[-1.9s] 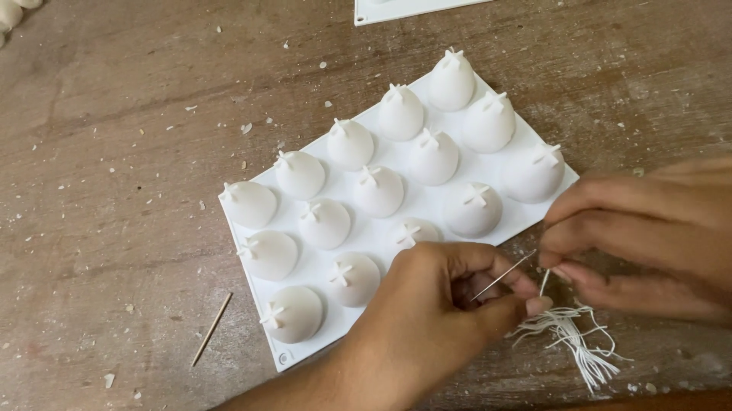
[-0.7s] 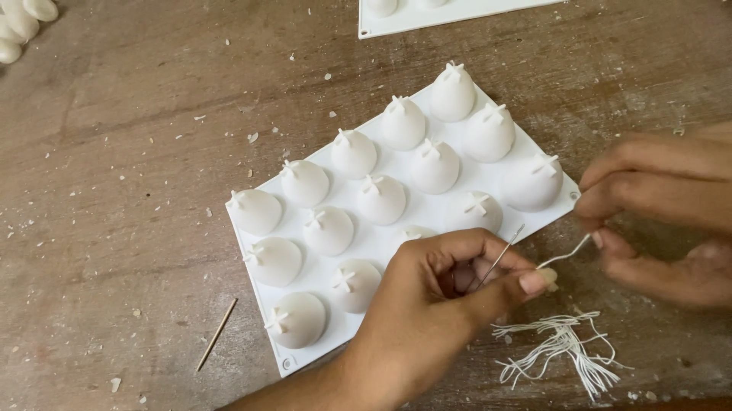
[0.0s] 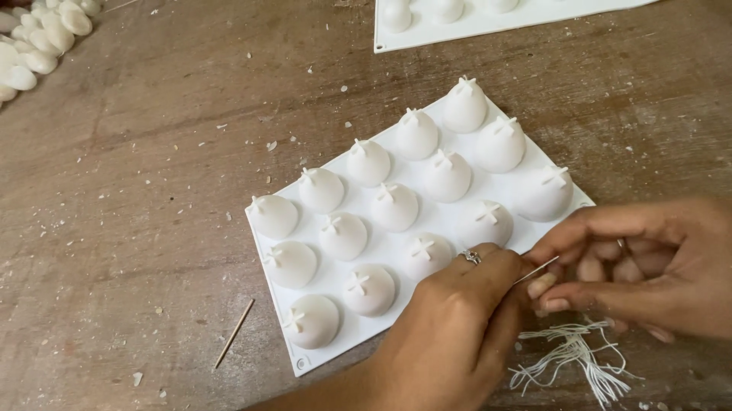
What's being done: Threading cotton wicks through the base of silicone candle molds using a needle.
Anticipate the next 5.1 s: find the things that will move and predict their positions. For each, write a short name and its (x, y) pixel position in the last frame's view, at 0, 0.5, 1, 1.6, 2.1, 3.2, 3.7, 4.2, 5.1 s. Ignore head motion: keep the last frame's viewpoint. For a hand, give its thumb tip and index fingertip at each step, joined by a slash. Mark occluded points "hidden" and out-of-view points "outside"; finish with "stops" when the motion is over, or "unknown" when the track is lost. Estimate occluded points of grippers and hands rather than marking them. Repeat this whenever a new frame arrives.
long metal needle: (532, 273) (512, 262) (522, 274) (523, 275) (524, 275) (522, 277) (520, 288) (525, 277) (582, 170)
single white cotton wick: (563, 285) (579, 268) (543, 266) (539, 265) (538, 270) (528, 269) (539, 279) (551, 290) (620, 150)
left hand: (524, 299)/(525, 289) (524, 282)/(516, 310) (537, 289)/(556, 291) (536, 295)/(551, 292) (535, 293)/(551, 293) (534, 290)/(550, 292) (525, 304)/(536, 307) (516, 305)/(543, 311) (515, 282)/(484, 189)
right hand: (559, 307)/(546, 265) (556, 289)/(545, 278) (560, 266)/(553, 255) (555, 263)/(548, 253) (554, 265)/(548, 255) (547, 272)/(532, 261) (542, 283)/(528, 271) (551, 306)/(531, 269) (626, 146)/(621, 154)

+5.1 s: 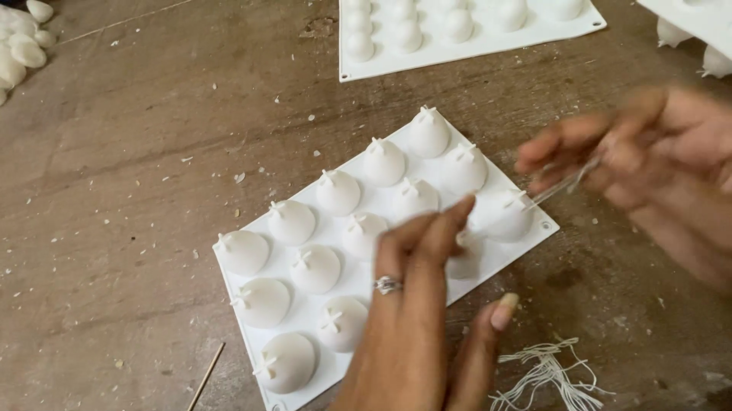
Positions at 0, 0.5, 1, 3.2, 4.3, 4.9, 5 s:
white silicone mold with pointed cavities: (366, 240) (371, 242) (389, 233) (421, 211) (401, 216) (400, 222) (398, 222)
long metal needle: (552, 191) hidden hidden hidden (536, 195) (536, 198) hidden
single white cotton wick: (584, 172) (549, 197) (547, 262) (603, 163) (606, 168) (600, 173) (591, 170)
left hand: (498, 298)/(466, 212) (456, 318)/(425, 240) (421, 330)/(439, 262) (209, 237)/(199, 214) (528, 220)/(526, 189) (522, 222)/(524, 201) (514, 224)/(526, 200)
right hand: (589, 169)/(586, 176) (568, 190)/(572, 182) (563, 258)/(546, 253) (628, 149)/(625, 132) (637, 142)/(644, 136) (625, 163)/(626, 154) (591, 175)/(586, 170)

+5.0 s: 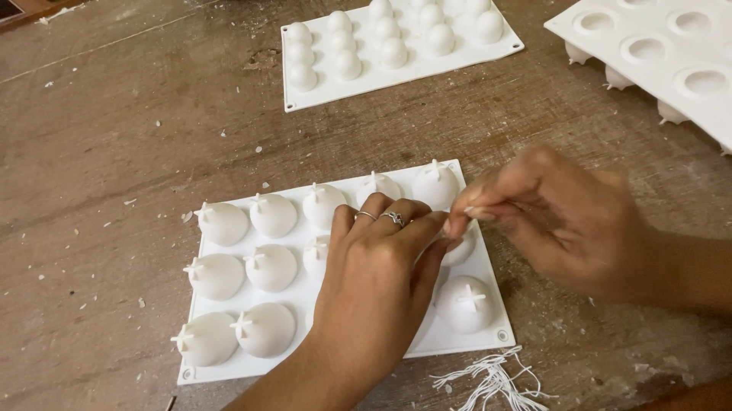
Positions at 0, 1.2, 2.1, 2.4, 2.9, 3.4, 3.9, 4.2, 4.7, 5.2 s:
white silicone mold with pointed cavities: (326, 261) (327, 268) (328, 246) (326, 241) (343, 255) (339, 274) (338, 276) (341, 283) (352, 268) (377, 247)
long metal needle: hidden hidden (442, 229) (451, 279) (473, 351) (473, 351) (473, 351) (473, 351) hidden hidden
single white cotton wick: (487, 206) (427, 191) (420, 207) (422, 235) (403, 206) (390, 186) (381, 171) (370, 214) hidden hidden
left hand: (436, 254)/(445, 230) (426, 250)/(423, 236) (337, 192)/(344, 172) (346, 193)/(351, 177) (362, 195)/(375, 189) (367, 190)/(379, 203) (369, 188)/(375, 200) (392, 199)/(393, 213) (482, 292)/(431, 216) (442, 275)/(425, 242)
right hand: (492, 208)/(486, 205) (514, 209)/(429, 181) (461, 226)/(429, 224) (451, 287)/(443, 282) (454, 250)/(451, 233) (433, 205)/(427, 188) (456, 194)/(469, 191) (449, 203)/(468, 206) (436, 212)/(453, 215) (470, 211)/(487, 213)

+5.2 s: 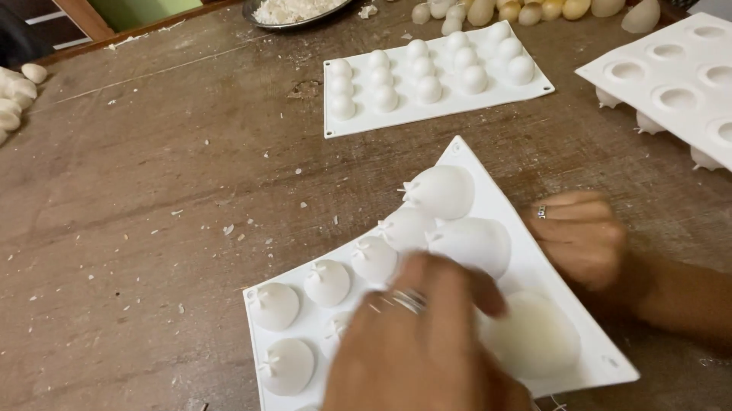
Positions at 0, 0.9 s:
white silicone mold with pointed cavities: (417, 291) (406, 328)
left hand: (487, 326)/(471, 291) (432, 266)/(449, 273)
right hand: (508, 259)/(524, 261) (471, 283)/(483, 273)

